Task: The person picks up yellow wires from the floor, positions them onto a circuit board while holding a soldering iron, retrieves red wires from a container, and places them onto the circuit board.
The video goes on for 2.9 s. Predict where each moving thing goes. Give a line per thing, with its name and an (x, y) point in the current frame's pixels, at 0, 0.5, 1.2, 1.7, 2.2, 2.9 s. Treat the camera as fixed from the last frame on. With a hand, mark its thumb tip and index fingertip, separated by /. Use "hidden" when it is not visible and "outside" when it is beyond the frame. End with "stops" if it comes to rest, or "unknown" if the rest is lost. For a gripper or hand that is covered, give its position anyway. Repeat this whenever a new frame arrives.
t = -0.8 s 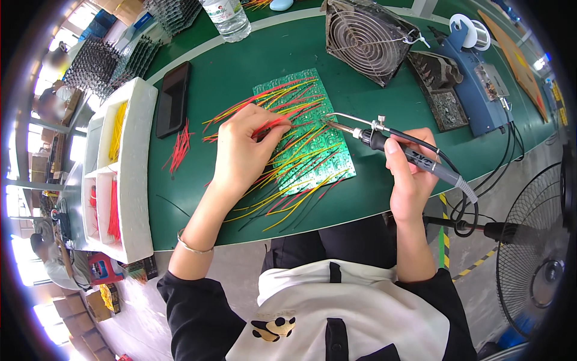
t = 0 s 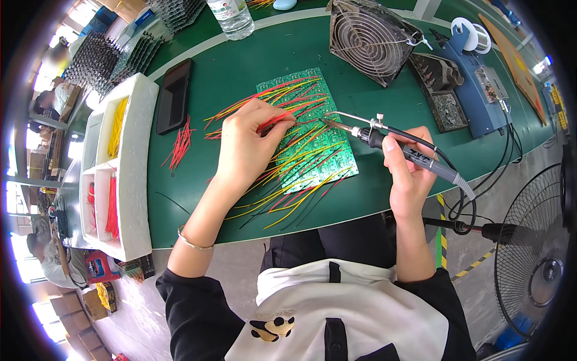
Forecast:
soldering iron: (395, 147) (402, 146) (414, 144) (411, 146) stops
bunch of red wires: (270, 125) (270, 124) (240, 92) (274, 123) stops
left hand: (285, 123)/(288, 117) (287, 123)/(288, 117) (247, 104)/(240, 105) (293, 125)/(297, 114) (292, 122)/(290, 117) (289, 122)/(287, 118)
right hand: (389, 139)/(392, 139) (400, 142)/(402, 138) (410, 139)/(416, 138) (408, 140)/(412, 141) unknown

